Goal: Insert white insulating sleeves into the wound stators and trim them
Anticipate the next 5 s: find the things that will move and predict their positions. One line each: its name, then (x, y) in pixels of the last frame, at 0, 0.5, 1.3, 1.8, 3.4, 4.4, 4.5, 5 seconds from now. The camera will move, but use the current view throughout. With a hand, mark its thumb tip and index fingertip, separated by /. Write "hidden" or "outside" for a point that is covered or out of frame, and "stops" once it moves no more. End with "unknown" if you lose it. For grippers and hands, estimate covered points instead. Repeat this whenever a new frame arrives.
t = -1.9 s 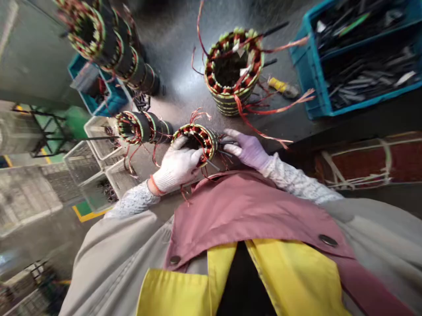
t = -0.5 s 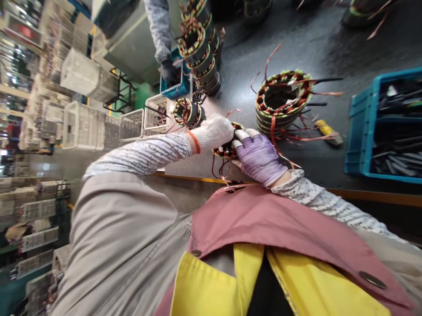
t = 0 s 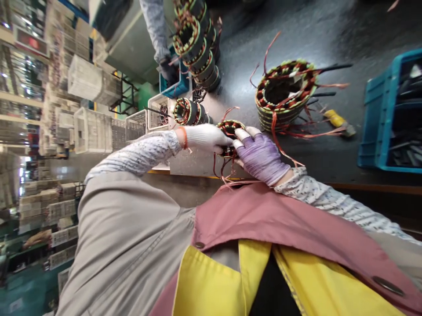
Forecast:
wound stator with green lacing and copper leads: (230, 139) (229, 144) (197, 140) (201, 138) (189, 131) stops
wound stator with green lacing and copper leads: hidden hidden (231, 141) (242, 142) (232, 145) (241, 142) (242, 143) (234, 144)
left hand: (219, 153)/(226, 153) (243, 148)/(243, 158) (215, 154)/(217, 152) (215, 145)/(216, 145) (247, 157)/(249, 152) (231, 152)/(237, 150) (240, 154)/(245, 149) (241, 155)/(233, 163)
right hand: (235, 153)/(232, 142) (234, 153)/(229, 142) (248, 144)/(245, 135) (237, 158)/(244, 151) (211, 127)/(212, 126) (245, 157)/(247, 144) (244, 156)/(246, 144) (238, 156)/(240, 146)

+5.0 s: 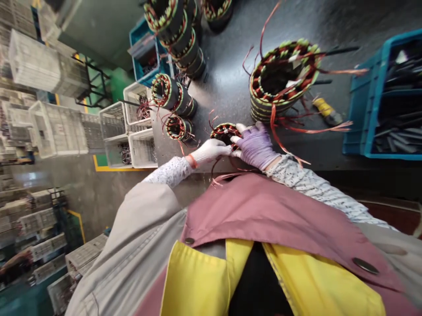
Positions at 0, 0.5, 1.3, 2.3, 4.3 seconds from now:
wound stator with green lacing and copper leads: (226, 139) (226, 139) (227, 137) (171, 128) (168, 127)
left hand: (235, 151)/(226, 159) (224, 138)/(224, 131) (239, 139)/(234, 145) (197, 141)/(198, 139) (245, 147)/(236, 140)
right hand: (231, 151)/(232, 140) (226, 153)/(229, 141) (223, 152)/(225, 139) (248, 127)/(244, 125) unknown

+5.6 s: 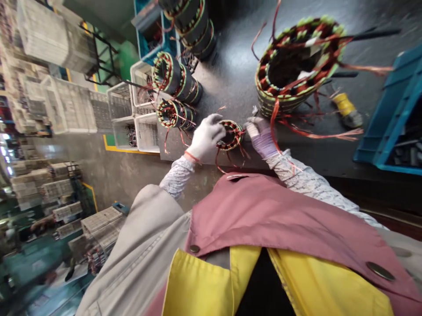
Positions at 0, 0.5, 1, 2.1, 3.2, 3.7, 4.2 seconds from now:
wound stator with green lacing and copper leads: (228, 135) (227, 134) (215, 136) (156, 114) stops
wound stator with green lacing and copper leads: hidden hidden hidden (229, 135) (230, 139) (227, 138) (226, 145)
left hand: (229, 132)/(229, 133) (235, 140)/(235, 138) (227, 134)/(230, 131) (228, 140)/(231, 129) (232, 134)/(231, 138) (229, 146)/(230, 148) (243, 153)/(244, 151)

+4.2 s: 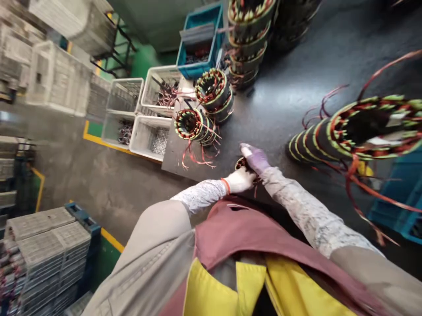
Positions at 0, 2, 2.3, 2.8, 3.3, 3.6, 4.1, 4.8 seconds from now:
wound stator with green lacing and copper leads: (246, 169) (183, 115) stops
wound stator with green lacing and copper leads: hidden (257, 168) (262, 170) (265, 172) stops
left hand: (248, 179)/(248, 176) (258, 183)/(256, 177) (262, 188)/(262, 183) (273, 178)/(275, 176) (274, 179)/(275, 177) stops
right hand: (243, 137)/(239, 138) (295, 183)/(294, 187) (291, 179)/(291, 181) (291, 181)/(293, 183) (290, 179)/(292, 180) (290, 183)/(293, 181) stops

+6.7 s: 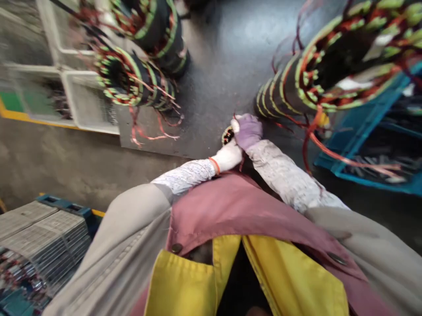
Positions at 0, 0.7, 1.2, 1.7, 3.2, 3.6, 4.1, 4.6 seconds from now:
wound stator with green lacing and copper leads: (233, 139) (115, 74) (113, 65) (122, 77) (121, 83) stops
wound stator with white and black sleeves: (359, 54) (359, 54) (359, 54) (359, 54) (286, 85) (267, 103) (280, 109) (276, 100)
left hand: (244, 157)/(248, 155) (151, 102)/(150, 97) (151, 102)/(152, 97) (141, 111)/(147, 110) (273, 89)/(277, 94) (244, 121)/(254, 109) (268, 102)/(258, 106) (264, 115)/(255, 115)
right hand: (235, 125)/(235, 124) (236, 138)/(233, 137) (257, 151)/(255, 153) unknown

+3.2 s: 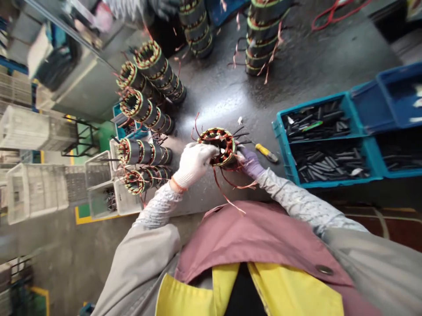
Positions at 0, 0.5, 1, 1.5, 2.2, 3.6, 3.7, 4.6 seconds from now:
wound stator with white and black sleeves: (217, 147) (206, 162) (211, 164) (209, 160) (206, 163) (211, 167) (213, 167) (181, 156)
left hand: (210, 153)/(216, 152) (205, 174)/(211, 163) (207, 161)/(208, 163) (207, 169)/(206, 169) (209, 158)/(211, 162) unknown
right hand: (234, 151)/(230, 147) (245, 167)/(238, 162) (222, 177)/(217, 159) (217, 175)/(214, 159) unknown

